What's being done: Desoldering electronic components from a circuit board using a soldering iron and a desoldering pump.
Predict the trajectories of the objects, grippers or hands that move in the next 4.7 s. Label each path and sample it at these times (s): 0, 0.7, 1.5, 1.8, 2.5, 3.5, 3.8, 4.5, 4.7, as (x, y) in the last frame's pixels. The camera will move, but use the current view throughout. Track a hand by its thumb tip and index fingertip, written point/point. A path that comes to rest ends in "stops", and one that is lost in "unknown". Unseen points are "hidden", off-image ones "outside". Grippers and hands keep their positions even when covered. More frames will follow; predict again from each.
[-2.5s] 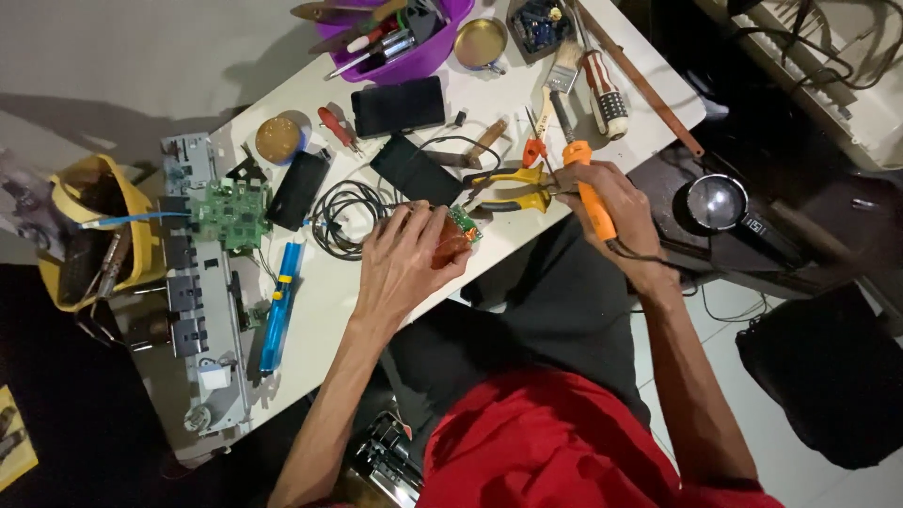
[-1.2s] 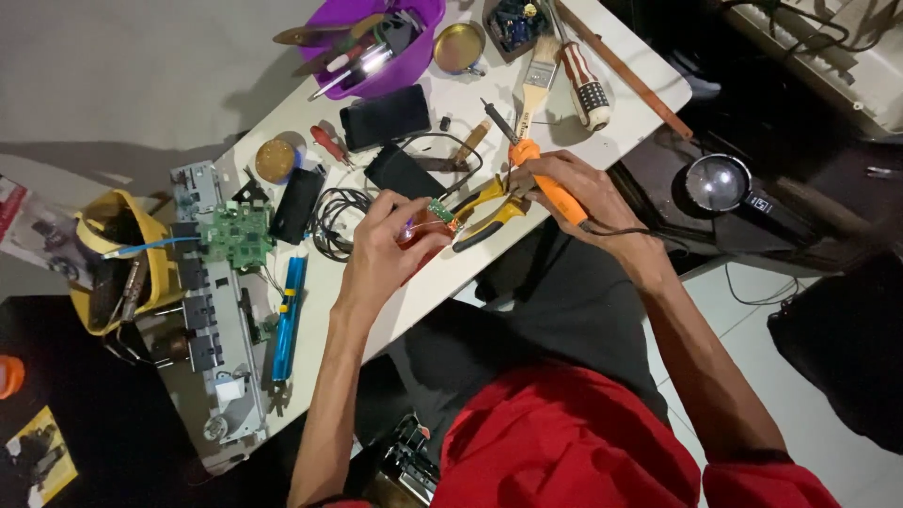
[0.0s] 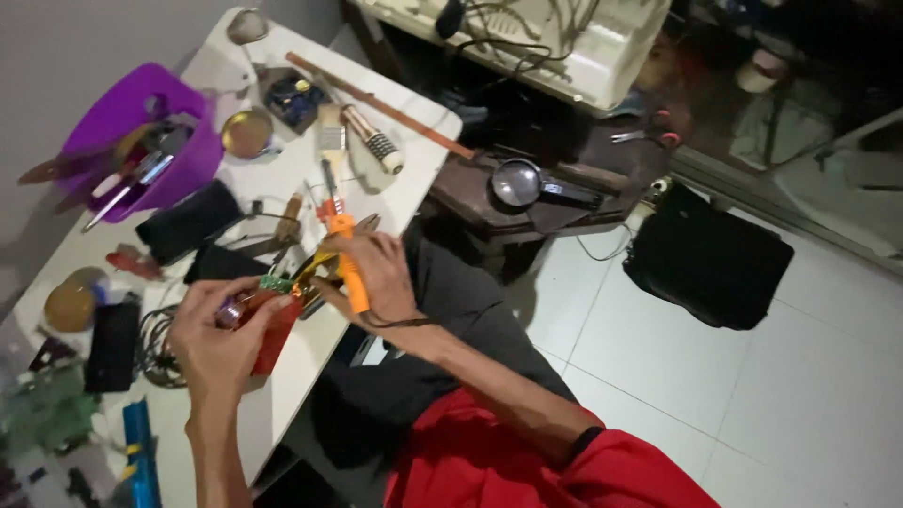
orange soldering iron: (343, 237) (348, 238) (360, 223) (346, 227) (390, 229) (385, 196) (365, 184) (358, 183) (357, 184)
copper-covered circuit board: (274, 325) (286, 318) (291, 308) (291, 310) (280, 308) stops
purple solder wire spool: (231, 310) (254, 302) (260, 286) (262, 283) (223, 304) (225, 271) (235, 272) stops
left hand: (291, 304)/(254, 282) (304, 291)/(270, 275) (307, 277)/(283, 260) (309, 276)/(285, 258) (262, 288)/(245, 276) (261, 262)/(256, 263) (268, 260)/(266, 261) stops
right hand: (312, 280)/(321, 241) (333, 279)/(326, 246) (326, 276)/(344, 228) (328, 274)/(327, 230) (382, 253)/(381, 213) (393, 178)/(379, 187) (369, 159)/(361, 172) (352, 150)/(354, 174) (352, 151)/(351, 175)

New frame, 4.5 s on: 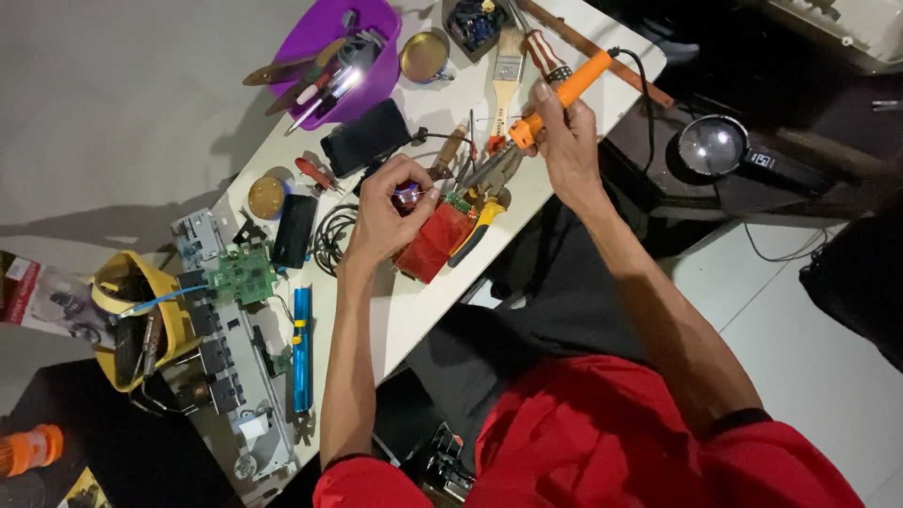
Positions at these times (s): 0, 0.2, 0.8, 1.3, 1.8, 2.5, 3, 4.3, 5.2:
orange soldering iron: (535, 124) (533, 124) (533, 125) (533, 123) (531, 125) (529, 125) (530, 123) (570, 177) (545, 238)
left hand: (435, 191)/(431, 194) (435, 191)/(432, 194) (435, 193)/(431, 194) (438, 195)/(429, 197) (438, 194)/(429, 196) (440, 196)/(430, 197) (439, 195)/(430, 197) (417, 185)/(420, 182) (435, 195)/(431, 194)
right hand: (540, 85)/(531, 113) (540, 86)/(528, 114) (538, 88)/(531, 113) (538, 87)/(531, 113) (536, 88)/(531, 116) (535, 88)/(532, 115) (535, 88)/(529, 113) (585, 162)/(568, 160) (539, 238)/(550, 221)

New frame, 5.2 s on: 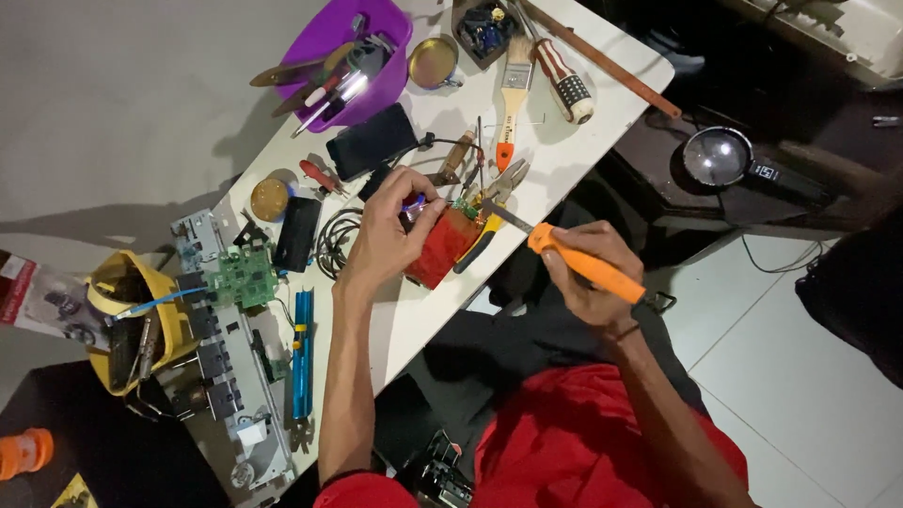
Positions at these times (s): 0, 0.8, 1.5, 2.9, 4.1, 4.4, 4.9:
orange soldering iron: (552, 246) (535, 264) (530, 267) stops
right hand: (545, 245)/(557, 229) (533, 261)/(536, 257) (525, 274)/(528, 263) (519, 277)/(523, 261) (522, 275)/(525, 260) (522, 273)/(525, 255) (519, 277)/(522, 261)

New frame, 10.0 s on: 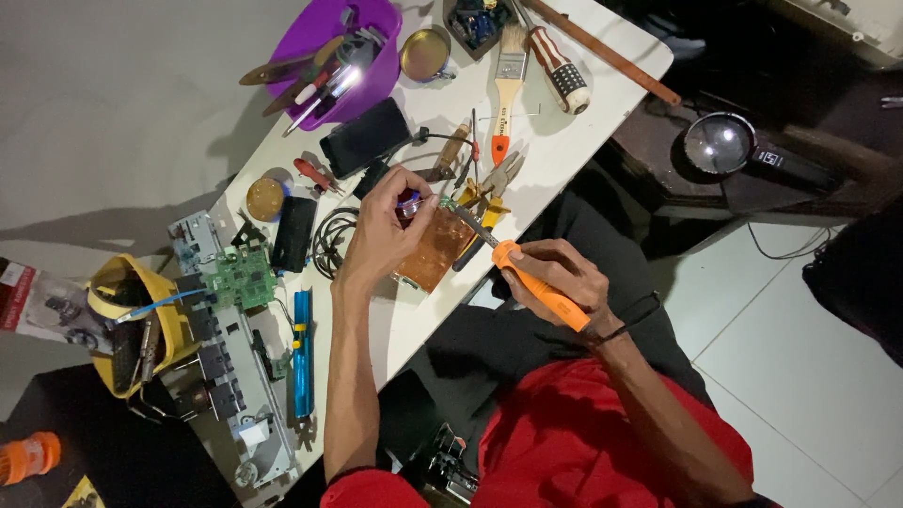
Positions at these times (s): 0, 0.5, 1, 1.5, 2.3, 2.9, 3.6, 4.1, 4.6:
orange soldering iron: (515, 262) (515, 261) (515, 261) (513, 262) (513, 261) (511, 259) (521, 262) (527, 253) (541, 240)
purple solder wire spool: (409, 205) (410, 204) (411, 204) (411, 203) (396, 190) (396, 188) (394, 198) stops
blue desoldering pump: (302, 354) (302, 354) (302, 354) (302, 354) (302, 354) (302, 354) (302, 354) (295, 352) (270, 321)
left hand: (438, 199)/(431, 198) (439, 199)/(431, 198) (441, 200)/(432, 199) (440, 199)/(432, 199) (416, 184)/(416, 186) (411, 191)/(405, 175) (284, 339)/(272, 324) (302, 353)/(289, 336) (290, 330)/(256, 319)
right hand: (508, 270)/(510, 257) (509, 271)/(509, 257) (509, 270)/(510, 255) (508, 271)/(507, 255) (508, 271)/(508, 257) (508, 268)/(508, 255) (515, 264)/(522, 251) (522, 256)/(535, 247) (540, 237)/(547, 227)

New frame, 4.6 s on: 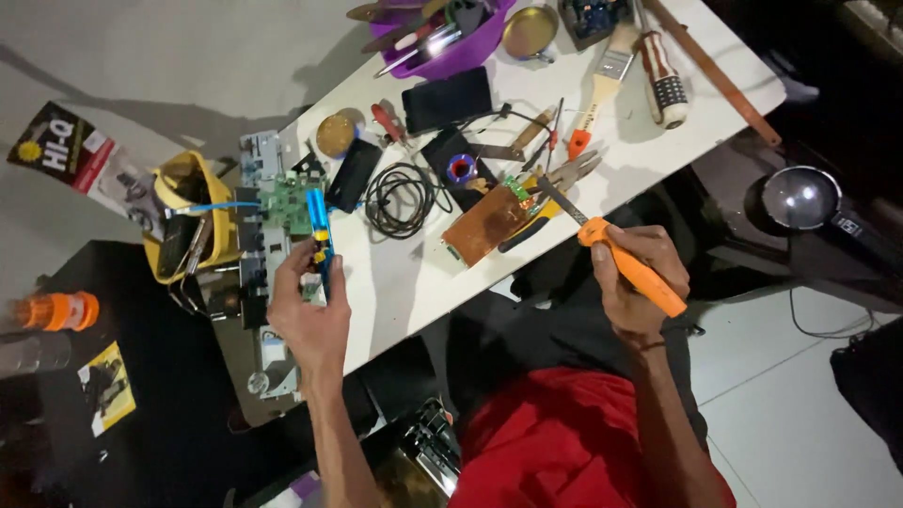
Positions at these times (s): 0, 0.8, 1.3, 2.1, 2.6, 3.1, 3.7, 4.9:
orange soldering iron: (602, 240) (601, 110) (598, 93) (591, 88) (586, 91) stops
blue desoldering pump: (322, 247) (410, 104) (401, 119) (415, 189) stops
left hand: (336, 262)/(309, 242) (391, 97)/(402, 81) (385, 119)/(389, 97) (413, 189)/(404, 181) (415, 189)/(399, 179) (414, 185)/(380, 180) stops
right hand: (603, 237)/(613, 228) (632, 90)/(606, 113) (611, 58)/(594, 87) (602, 57)/(597, 86) (593, 61)/(589, 86) stops

